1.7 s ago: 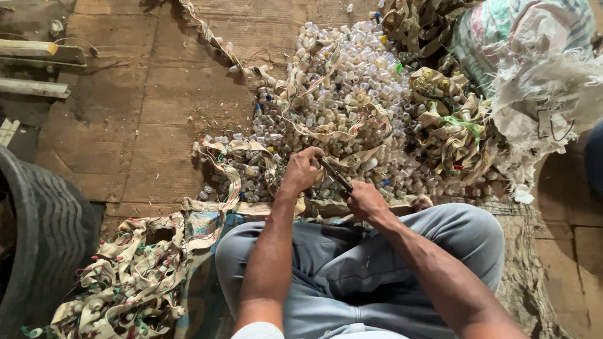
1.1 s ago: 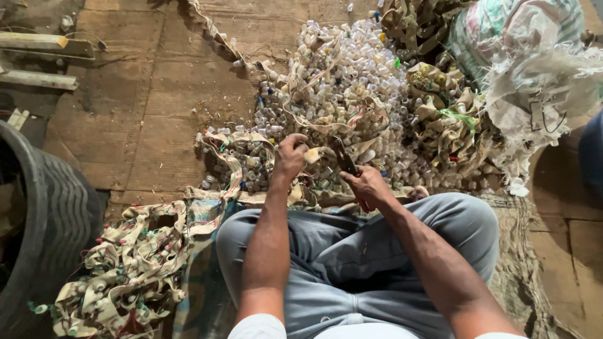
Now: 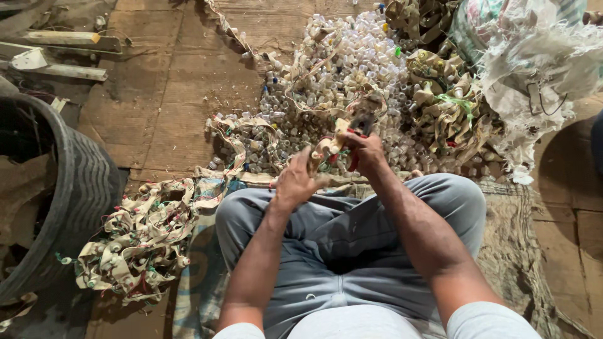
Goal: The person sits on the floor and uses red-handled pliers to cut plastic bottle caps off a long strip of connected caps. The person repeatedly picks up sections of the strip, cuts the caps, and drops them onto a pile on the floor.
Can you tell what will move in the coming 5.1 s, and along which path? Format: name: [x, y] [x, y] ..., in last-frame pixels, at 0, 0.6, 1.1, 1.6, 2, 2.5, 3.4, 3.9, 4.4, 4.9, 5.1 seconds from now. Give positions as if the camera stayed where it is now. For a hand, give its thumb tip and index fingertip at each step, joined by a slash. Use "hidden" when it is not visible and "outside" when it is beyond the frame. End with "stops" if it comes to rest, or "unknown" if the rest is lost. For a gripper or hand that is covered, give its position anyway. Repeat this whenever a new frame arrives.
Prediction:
red-handled pliers: [360, 132] [413, 108] [359, 135] [354, 129] [357, 125] [349, 128] [350, 154] [350, 137] [342, 159] stops
long beige strip of connected caps: [326, 149] [314, 122] [323, 151] [333, 132] [325, 129] [325, 135] [313, 131] [312, 130] [311, 126] stops
left hand: [325, 178]/[310, 147] [220, 121]/[210, 122] [228, 179]/[195, 146] [331, 139]/[335, 136] [321, 135]/[320, 136] [332, 137]/[321, 129] [319, 129]/[319, 131] [319, 124]/[320, 126] [314, 121]/[318, 123] [316, 129]/[317, 127] [315, 130]/[317, 126]
right hand: [342, 133]/[347, 132] [402, 105]/[399, 110] [346, 133]/[347, 135] [338, 136]/[345, 130] [339, 137]/[347, 127] [335, 142]/[343, 129] [341, 157]/[345, 156] [346, 143]/[346, 137] [347, 176]/[345, 166] stops

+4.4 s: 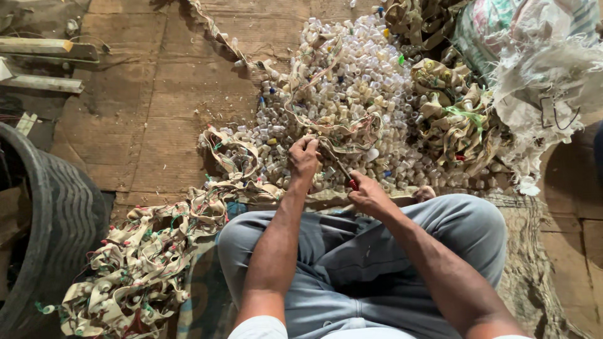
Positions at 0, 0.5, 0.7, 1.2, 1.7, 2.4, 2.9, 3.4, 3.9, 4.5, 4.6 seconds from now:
red-handled pliers: [347, 175] [347, 175] [349, 175] [346, 172] [350, 179] [361, 151] [372, 152] [360, 161] [352, 172] [345, 173] [345, 173]
long beige strip of connected caps: [314, 141] [314, 142] [312, 140] [314, 139] [311, 144] [337, 165] [340, 159] [327, 153] [318, 149] stops
left hand: [317, 136]/[320, 137] [319, 145]/[319, 141] [319, 145]/[320, 141] [319, 144]/[319, 140] [310, 141]/[306, 131] [333, 176]/[339, 147] [337, 166]/[338, 157] [329, 152]/[330, 149] [320, 143]/[320, 142] [322, 147]/[320, 146] [324, 150]/[322, 150]
right hand: [353, 193]/[350, 183] [354, 193]/[350, 182] [356, 190]/[354, 183] [340, 178]/[346, 189] [343, 183]/[344, 186] [345, 159]/[352, 152] [353, 154]/[364, 150] [352, 161]/[354, 168] [350, 176]/[350, 179] [344, 187]/[340, 169] [346, 187]/[344, 167]

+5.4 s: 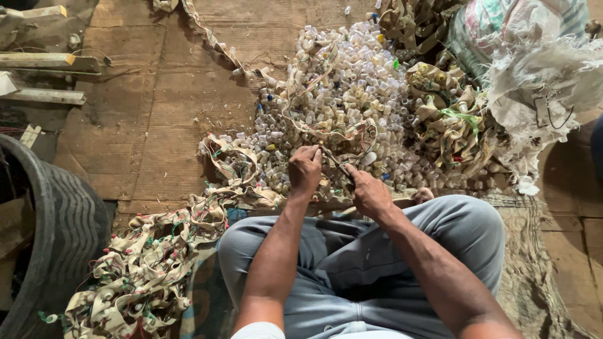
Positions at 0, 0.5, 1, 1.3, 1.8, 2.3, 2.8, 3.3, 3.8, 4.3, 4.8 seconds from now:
red-handled pliers: [345, 172] [345, 174] [346, 183] [350, 185] [339, 176] [353, 151] [352, 161] [351, 174] stops
long beige strip of connected caps: [318, 153] [319, 151] [320, 152] [319, 155] [314, 152] [323, 166] [316, 161] [313, 146] [318, 149] stops
left hand: [319, 148]/[318, 144] [318, 149]/[318, 145] [319, 150]/[321, 149] [318, 154]/[321, 150] [315, 147]/[316, 143] [319, 154]/[320, 153] [307, 149]/[305, 146] [313, 143]/[314, 139] [313, 150]/[317, 144] [314, 149]/[317, 143] [307, 141]/[308, 140]
right hand: [353, 184]/[348, 164] [348, 184]/[344, 163] [342, 192]/[344, 192] [349, 194]/[352, 195] [342, 193]/[337, 186] [351, 158]/[347, 155] [338, 172]/[332, 165] [364, 191]/[356, 185] [363, 192]/[357, 180] [358, 181]/[364, 175] [345, 177]/[353, 191]

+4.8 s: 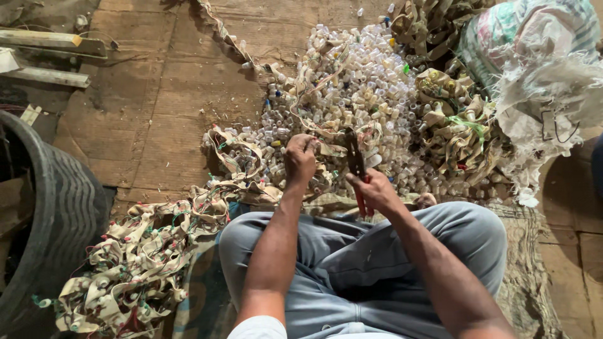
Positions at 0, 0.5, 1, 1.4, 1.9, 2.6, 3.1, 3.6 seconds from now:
red-handled pliers: [357, 171] [351, 174] [363, 159] [371, 156] [359, 149] [376, 151] [356, 160] [361, 164]
long beige strip of connected caps: [322, 149] [315, 155] [344, 170] [345, 162] [342, 158] [338, 158] [328, 157] [318, 152]
left hand: [313, 138]/[314, 137] [310, 135]/[309, 145] [357, 191]/[352, 192] [344, 167]/[341, 160] [341, 167]/[343, 156] [340, 168]/[341, 157] [329, 155]/[330, 150] [318, 145]/[318, 139]
right hand: [349, 176]/[356, 190] [345, 180]/[345, 185] [351, 162]/[351, 163] [351, 161]/[355, 156] [347, 164]/[361, 143] [359, 158]/[373, 142] [351, 164]/[353, 153] [359, 163]/[357, 163]

